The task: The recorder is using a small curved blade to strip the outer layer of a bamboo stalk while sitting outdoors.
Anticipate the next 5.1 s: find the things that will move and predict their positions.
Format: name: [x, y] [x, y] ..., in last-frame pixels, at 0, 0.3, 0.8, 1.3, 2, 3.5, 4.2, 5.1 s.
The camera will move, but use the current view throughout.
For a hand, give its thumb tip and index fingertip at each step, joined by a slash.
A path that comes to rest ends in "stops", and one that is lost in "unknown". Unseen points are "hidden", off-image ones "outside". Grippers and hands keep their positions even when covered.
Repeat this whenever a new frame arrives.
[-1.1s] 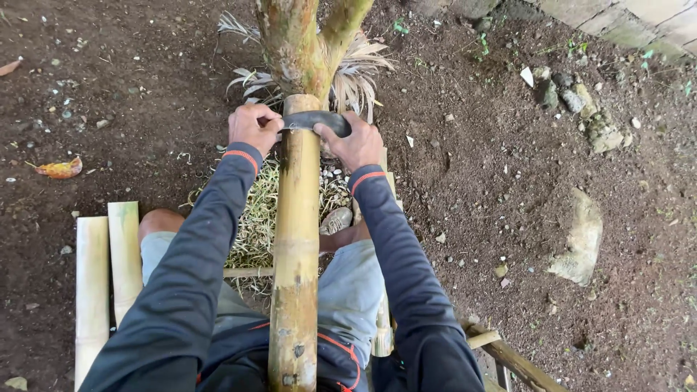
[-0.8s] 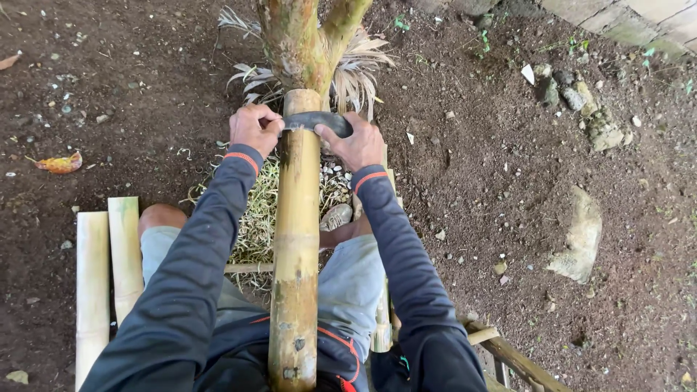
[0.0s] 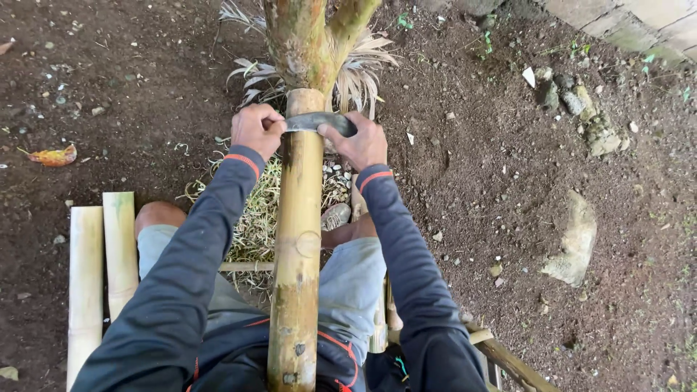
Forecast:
small curved knife: [321, 121] [320, 115] [327, 150] [320, 115] [319, 152] [317, 113] [314, 147] [312, 163]
left hand: [281, 126]/[280, 125] [283, 116]/[281, 113] [286, 161]/[286, 161] [283, 121]/[281, 119] [278, 163]/[281, 165] [284, 121]/[280, 120] [276, 164]/[278, 166] [273, 184]/[273, 188]
right hand: [322, 132]/[342, 126] [322, 122]/[343, 120] [326, 159]/[340, 150] [320, 124]/[344, 118] [317, 159]/[341, 153] [317, 121]/[344, 116] [311, 155]/[336, 144] [308, 170]/[331, 154]

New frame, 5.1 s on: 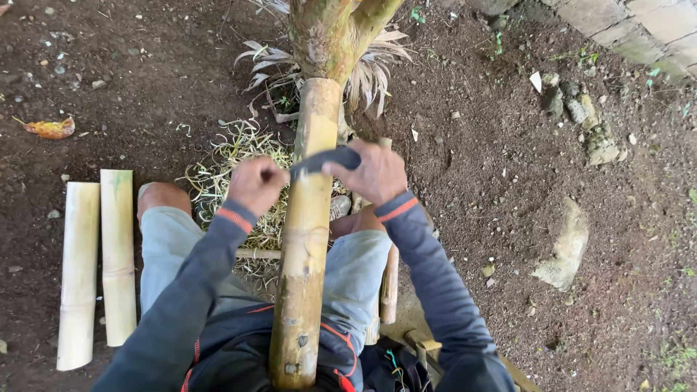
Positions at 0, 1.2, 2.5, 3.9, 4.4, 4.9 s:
small curved knife: [326, 159] [358, 169] [374, 153] [368, 132] [370, 187] [367, 114]
thick partly scraped bamboo stalk: [305, 233] [313, 232] [336, 230] [329, 241] [335, 236] [325, 240]
left hand: [284, 177]/[283, 182] [305, 231]/[326, 230] [374, 165]/[371, 159] [334, 126]/[333, 122] [331, 200]/[327, 200] [331, 110]/[331, 103]
right hand: [324, 167]/[347, 152] [367, 179]/[377, 180] [385, 166]/[392, 175] [370, 142]/[382, 140] [374, 198]/[379, 183] [369, 124]/[384, 110]

